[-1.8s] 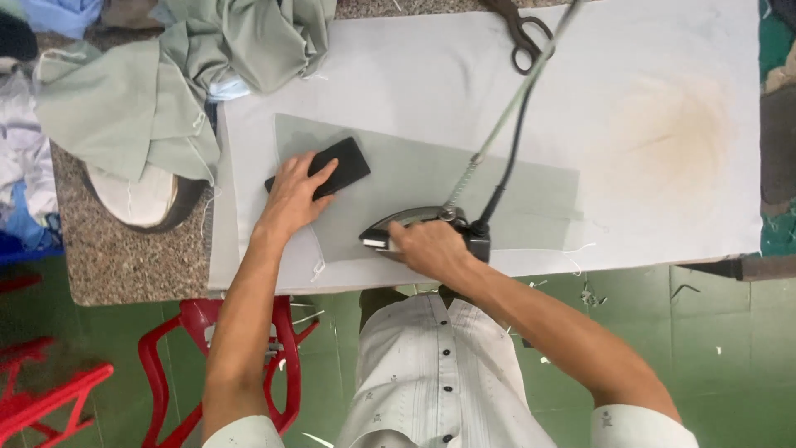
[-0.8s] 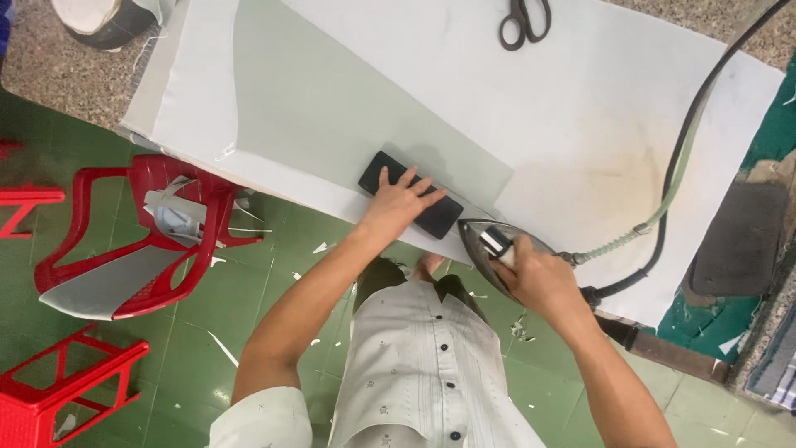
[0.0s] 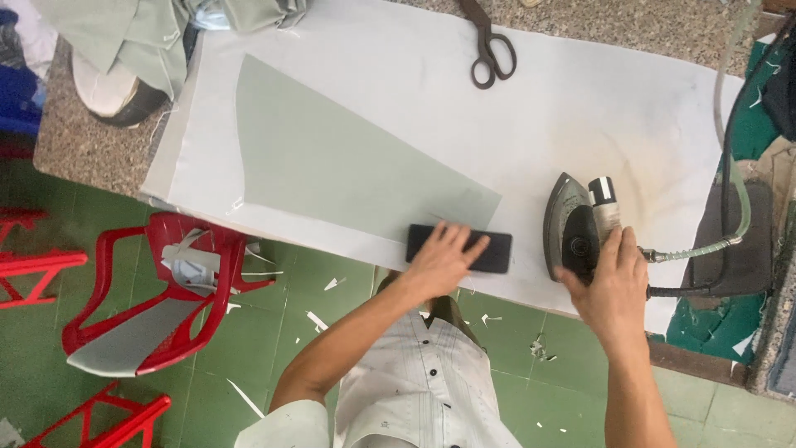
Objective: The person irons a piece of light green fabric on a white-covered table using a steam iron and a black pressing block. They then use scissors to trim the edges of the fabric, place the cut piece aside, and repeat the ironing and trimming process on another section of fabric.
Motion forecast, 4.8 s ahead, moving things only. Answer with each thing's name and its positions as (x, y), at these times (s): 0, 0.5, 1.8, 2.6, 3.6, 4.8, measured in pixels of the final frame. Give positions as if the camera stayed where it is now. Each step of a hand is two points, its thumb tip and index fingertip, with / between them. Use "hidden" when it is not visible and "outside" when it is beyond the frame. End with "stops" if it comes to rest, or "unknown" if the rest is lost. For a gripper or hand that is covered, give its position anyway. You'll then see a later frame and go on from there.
steam iron: (585, 236) (561, 218) (439, 209) (450, 211) (567, 208) (369, 213)
black pressing block: (459, 249) (324, 153) (296, 156) (294, 159) (463, 202) (278, 166)
left hand: (467, 272)/(488, 238) (345, 159)/(329, 129) (321, 162)/(293, 134) (319, 162)/(293, 135) (463, 227)/(488, 209) (289, 166)/(287, 149)
right hand: (558, 270)/(618, 229) (564, 198)/(582, 187) (419, 210)/(447, 199) (421, 201)/(450, 202) (586, 175)/(613, 190) (335, 212)/(352, 188)

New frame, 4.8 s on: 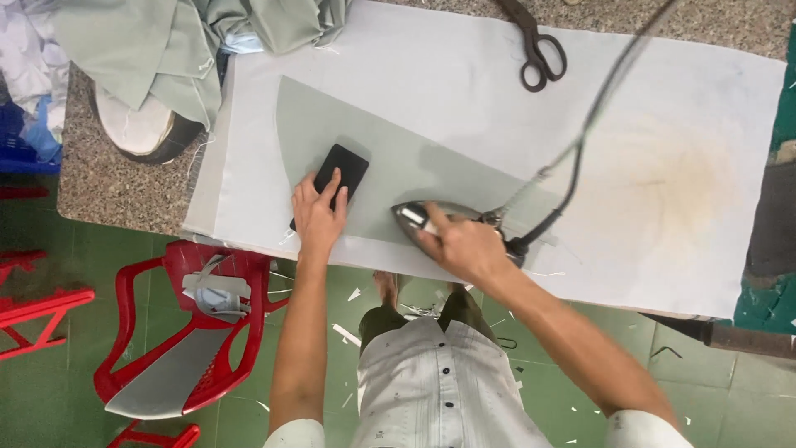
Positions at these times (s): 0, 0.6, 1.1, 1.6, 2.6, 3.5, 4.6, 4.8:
steam iron: (448, 231) (493, 249) (577, 280) (663, 248) (645, 192) stops
black pressing block: (331, 189) (332, 190) (334, 190) (517, 184) (593, 121) stops
large dark tailor's scissors: (531, 37) (531, 37) (531, 37) (531, 37) (514, 29) (330, 297) (473, 256) (503, 246)
tapered light green sleeve piece: (392, 174) (392, 174) (392, 174) (392, 174) (392, 174) (392, 174) (392, 174) (411, 182)
left hand: (345, 188)/(341, 171) (345, 189)/(341, 171) (359, 200)/(343, 171) (535, 204)/(547, 174) (328, 286)/(301, 275) (298, 255)/(279, 232) (264, 142)/(254, 144) (300, 139)/(292, 164)
right hand: (417, 235)/(425, 207) (469, 259)/(495, 251) (565, 285)/(587, 281) (671, 236)/(693, 235) (517, 65)/(527, 49) (347, 320)/(360, 318) (472, 297)/(473, 286) (502, 290)/(500, 276)

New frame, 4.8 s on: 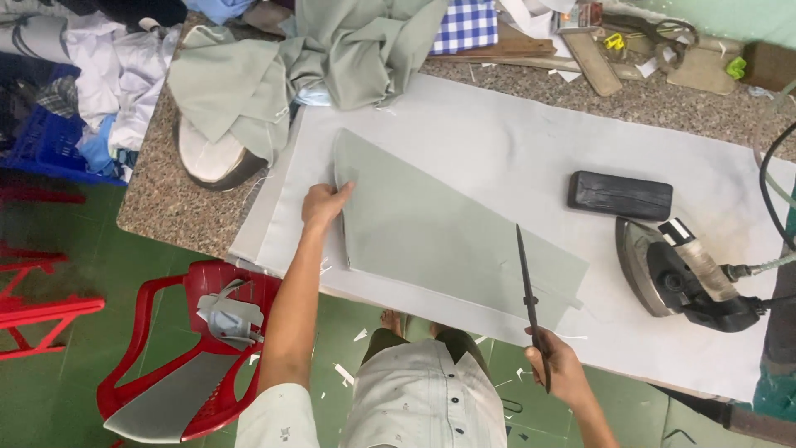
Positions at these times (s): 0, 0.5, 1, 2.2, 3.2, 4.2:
large dark tailor's scissors: (531, 305) (544, 283) (513, 350) (467, 327) (470, 329) (478, 303)
tapered light green sleeve piece: (445, 234) (384, 234) (394, 226) stops
left hand: (351, 184)/(339, 206) (269, 191)/(265, 199) (446, 259)/(442, 239) (461, 282)/(465, 282) stops
right hand: (528, 349)/(524, 334) (534, 320)/(535, 313) (502, 391)/(498, 378) (455, 354)/(443, 355) (457, 354)/(449, 353) (467, 321)/(456, 327)

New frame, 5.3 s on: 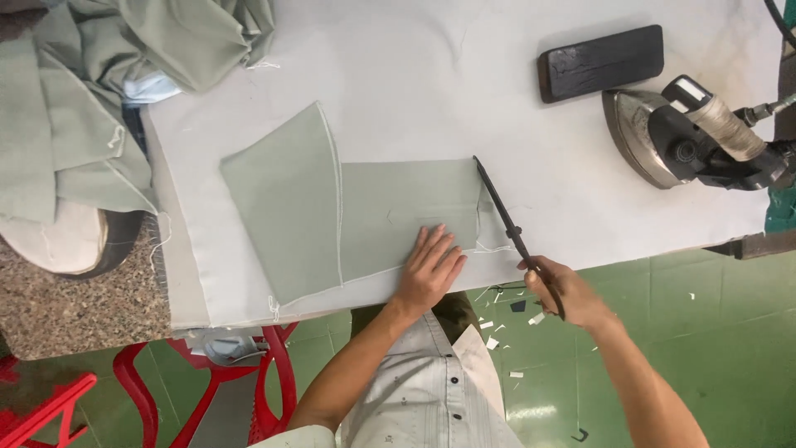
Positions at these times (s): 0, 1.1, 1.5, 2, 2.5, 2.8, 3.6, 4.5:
steam iron: (678, 139) (678, 139) (678, 139) hidden hidden hidden hidden (691, 120)
black pressing block: (601, 63) (601, 63) (601, 63) (601, 63) (601, 63) (601, 63) (601, 63) (619, 34)
large dark tailor's scissors: (516, 236) (493, 111) stops
tapered light green sleeve piece: (345, 218) (354, 213) (404, 179) (192, 407) outside outside (216, 446) (216, 446)
left hand: (465, 255)/(462, 249) (389, 175)/(396, 154) (309, 213)/(322, 211) outside outside outside (213, 441)/(188, 444) (641, 88)/(624, 42)
right hand: (526, 271)/(520, 277) (437, 189)/(447, 169) (517, 184)/(488, 191) outside outside outside/(144, 444) (295, 372)/(287, 361) (689, 107)/(730, 93)

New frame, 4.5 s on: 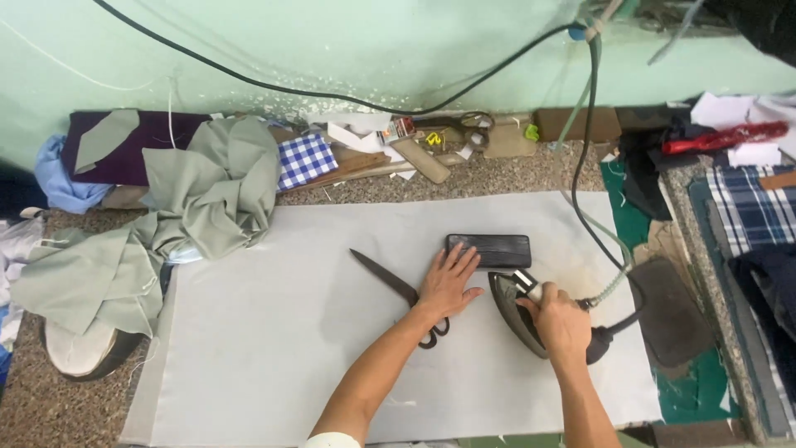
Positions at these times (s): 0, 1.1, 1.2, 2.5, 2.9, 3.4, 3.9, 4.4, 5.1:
steam iron: (532, 314) (537, 270) (537, 270) (537, 270) (539, 271) (542, 271) (546, 272) (544, 251) (549, 258)
black pressing block: (489, 250) (490, 206) stops
large dark tailor's scissors: (408, 296) (376, 205) (372, 201) (385, 204) stops
large light green fabric panel: (90, 284) (90, 284) (90, 284) (90, 284) (97, 271) (143, 342) (345, 349) (337, 349) (336, 371)
thin green fabric trimming: (381, 346) (381, 346) (381, 346) (268, 303) hidden hidden hidden hidden hidden
left hand: (484, 289)/(478, 258) (258, 319)/(237, 307) (258, 318)/(236, 307) (246, 342)/(233, 323) (159, 402)/(144, 377) (89, 405)/(98, 390) (292, 383)/(294, 364) (356, 380)/(336, 359) (328, 381)/(333, 380)
right hand: (523, 304)/(548, 298) (363, 208)/(366, 195) (354, 211)/(355, 192) (258, 303)/(252, 297) (101, 242)/(124, 249) (157, 353)/(175, 357) (499, 289)/(505, 275) (561, 239)/(554, 223) (401, 387)/(408, 383)

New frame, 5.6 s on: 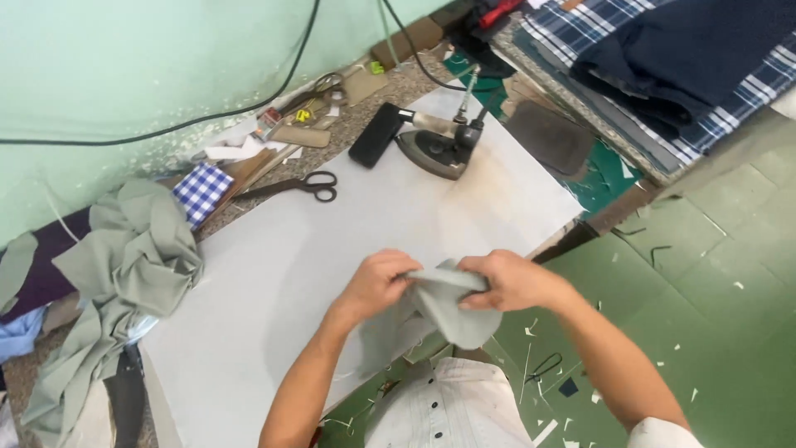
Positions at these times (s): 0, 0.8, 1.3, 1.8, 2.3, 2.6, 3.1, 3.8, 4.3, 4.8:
steam iron: (438, 147) (438, 147) (438, 147) (435, 142) (433, 134) (433, 134) (433, 134) (433, 134) (439, 129) (445, 126)
large light green fabric panel: (450, 302) (422, 250) (387, 327) (400, 280) (396, 282) (384, 285) (347, 267) stops
left hand: (422, 277)/(421, 273) (307, 272)/(311, 250) outside/(264, 419) (294, 341)/(260, 329) (303, 328)/(283, 319) (284, 311)/(257, 308) (256, 298)/(232, 292) (279, 294)/(254, 289) (350, 271)/(325, 263) (350, 272)/(326, 263)
right hand: (465, 309)/(463, 285) (540, 159)/(532, 158) (504, 274)/(519, 258) (433, 143)/(419, 118) (423, 152)/(415, 134) (420, 228)/(423, 209) (394, 235)/(401, 212) (449, 224)/(445, 205) (448, 115)/(434, 103) (446, 200)/(453, 178)

